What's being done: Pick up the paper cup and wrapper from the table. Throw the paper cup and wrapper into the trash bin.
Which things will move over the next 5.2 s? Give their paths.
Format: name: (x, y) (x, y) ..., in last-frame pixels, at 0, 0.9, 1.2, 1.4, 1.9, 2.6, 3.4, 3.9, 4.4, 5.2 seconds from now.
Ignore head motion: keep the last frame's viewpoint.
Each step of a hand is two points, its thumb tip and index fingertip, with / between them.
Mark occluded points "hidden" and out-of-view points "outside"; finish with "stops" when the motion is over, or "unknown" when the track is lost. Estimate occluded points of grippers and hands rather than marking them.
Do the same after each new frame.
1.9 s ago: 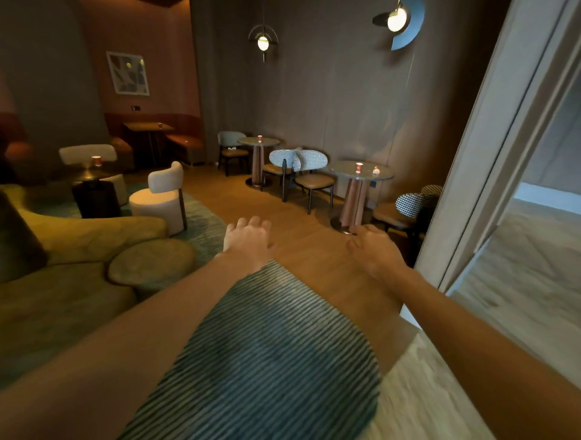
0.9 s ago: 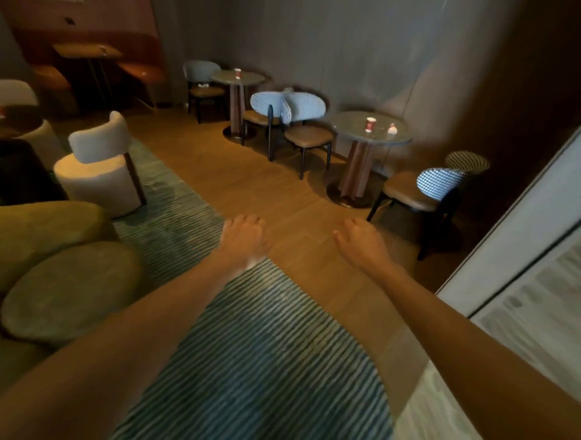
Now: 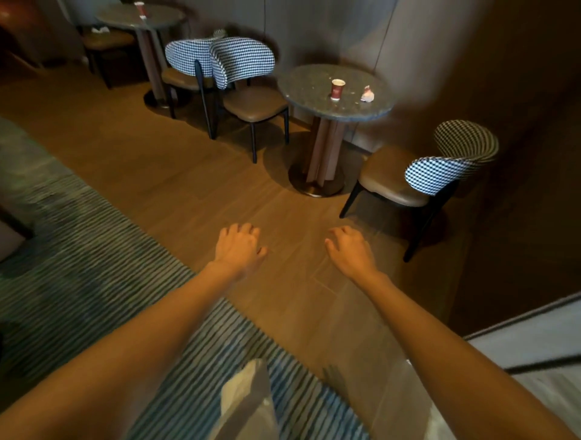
red paper cup: (337, 89) (337, 89) (337, 89) (337, 89) (337, 89) (335, 90) (384, 90) (385, 92) (386, 108) (397, 189)
crumpled red and white wrapper: (367, 94) (367, 94) (367, 94) (367, 94) (367, 94) (367, 94) (368, 96) (368, 104) (374, 100) (412, 182)
left hand: (267, 246)/(257, 232) (303, 121)/(299, 116) (309, 115)/(305, 113) (312, 101)/(307, 98) (319, 88)/(315, 86) (318, 83)/(316, 81) (361, 94)/(369, 88) (365, 98)/(371, 96) (374, 94)/(379, 91) (406, 173)/(423, 178)
right hand: (328, 238)/(331, 231) (343, 126)/(344, 130) (342, 122)/(342, 123) (343, 106)/(344, 107) (345, 93)/(346, 94) (330, 89)/(340, 86) (374, 87)/(390, 88) (376, 90)/(392, 88) (376, 105)/(393, 105) (392, 180)/(399, 193)

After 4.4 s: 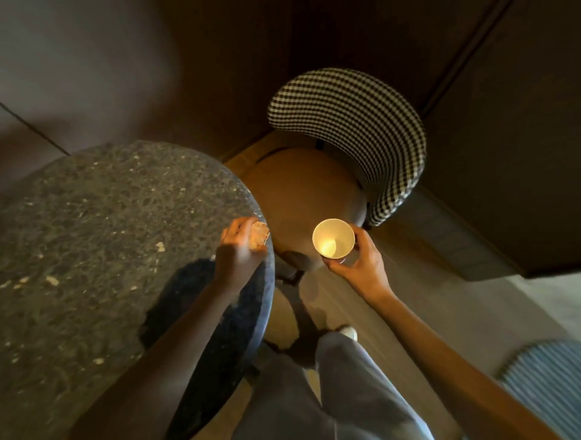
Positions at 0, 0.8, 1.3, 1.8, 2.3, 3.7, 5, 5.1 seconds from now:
red paper cup: (333, 240) outside outside outside outside outside hidden hidden
crumpled red and white wrapper: (258, 235) (523, 291) outside outside outside outside outside outside
left hand: (265, 242)/(256, 222) (566, 312)/outside outside outside outside outside unknown
right hand: (324, 262)/(342, 229) outside outside outside outside outside unknown

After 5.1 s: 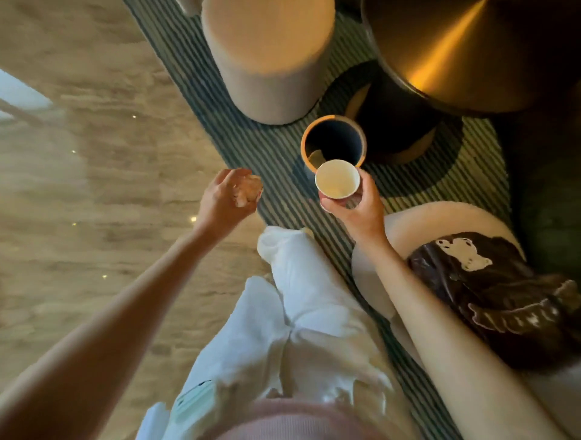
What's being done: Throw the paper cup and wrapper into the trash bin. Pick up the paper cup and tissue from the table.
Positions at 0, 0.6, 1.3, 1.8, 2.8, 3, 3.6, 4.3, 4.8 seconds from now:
red paper cup: (338, 181) (391, 119) (344, 128) (326, 117) hidden hidden hidden hidden hidden
crumpled red and white wrapper: (247, 191) (312, 145) (322, 159) (321, 155) (321, 155) (321, 155) hidden hidden hidden
left hand: (256, 202)/(248, 177) (325, 111)/(334, 91) (320, 130)/(334, 116) (313, 105)/(324, 94) (247, 337)/(275, 333) (243, 426)/(273, 423) outside outside outside
right hand: (323, 201)/(348, 171) (371, 124)/(401, 123) (330, 128)/(349, 129) (326, 125)/(350, 131) (208, 413)/(231, 422) outside outside outside outside

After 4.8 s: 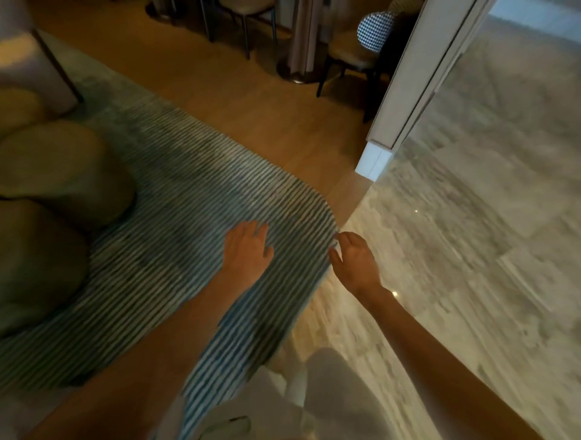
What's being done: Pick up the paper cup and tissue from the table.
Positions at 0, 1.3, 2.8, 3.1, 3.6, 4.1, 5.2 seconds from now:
left hand: (270, 244)/(263, 222) (208, 21)/(200, 17) outside outside outside outside outside
right hand: (332, 250)/(336, 238) (237, 21)/(237, 21) outside outside outside outside outside

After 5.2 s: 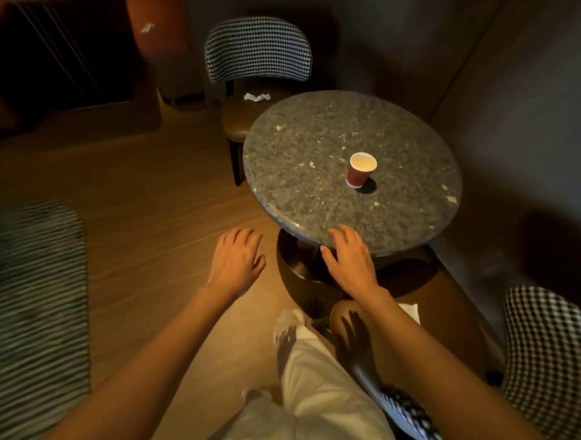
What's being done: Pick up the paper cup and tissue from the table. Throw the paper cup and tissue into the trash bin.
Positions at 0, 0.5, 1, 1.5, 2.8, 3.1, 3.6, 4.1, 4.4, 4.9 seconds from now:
red paper cup: (360, 169) (360, 169) (362, 169) (400, 177) (445, 347) (440, 347) (512, 355) outside outside hidden
white tissue: (410, 313) (410, 313) (410, 313) (410, 313) (411, 326) (409, 331) (456, 327) (481, 404) outside outside
left hand: (263, 257)/(258, 236) (308, 173)/(307, 157) (312, 162)/(318, 152) (348, 171)/(360, 162) (397, 329)/(416, 319) (403, 327)/(412, 327) (443, 322)/(450, 318) (467, 393)/(477, 392) outside outside
right hand: (325, 246)/(333, 228) (360, 178)/(385, 164) (344, 175)/(370, 174) (379, 182)/(410, 185) (427, 337)/(446, 355) (421, 335)/(440, 355) (480, 334)/(511, 366) outside outside unknown

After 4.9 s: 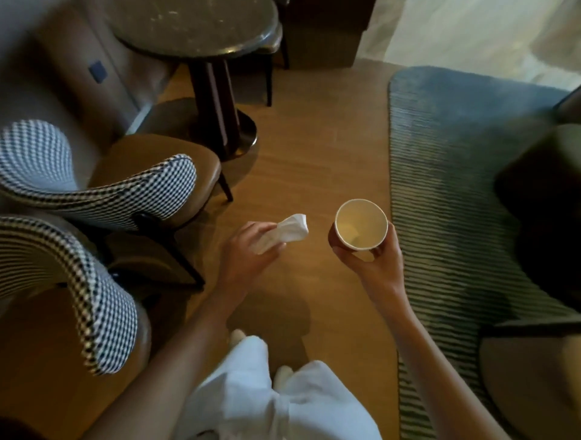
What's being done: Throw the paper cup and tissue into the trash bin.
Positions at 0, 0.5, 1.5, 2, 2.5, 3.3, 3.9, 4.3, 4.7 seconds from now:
red paper cup: (360, 226) (379, 110) (474, 25) outside outside outside outside outside outside
white tissue: (284, 231) (312, 119) (416, 33) (457, 8) outside outside outside outside outside
left hand: (284, 244)/(275, 228) (317, 119)/(309, 109) (421, 28)/(420, 21) (461, 2)/outside outside outside outside outside outside
right hand: (334, 249)/(366, 214) (357, 122)/(388, 102) (457, 32)/(477, 24) (498, 5)/outside outside outside outside outside outside

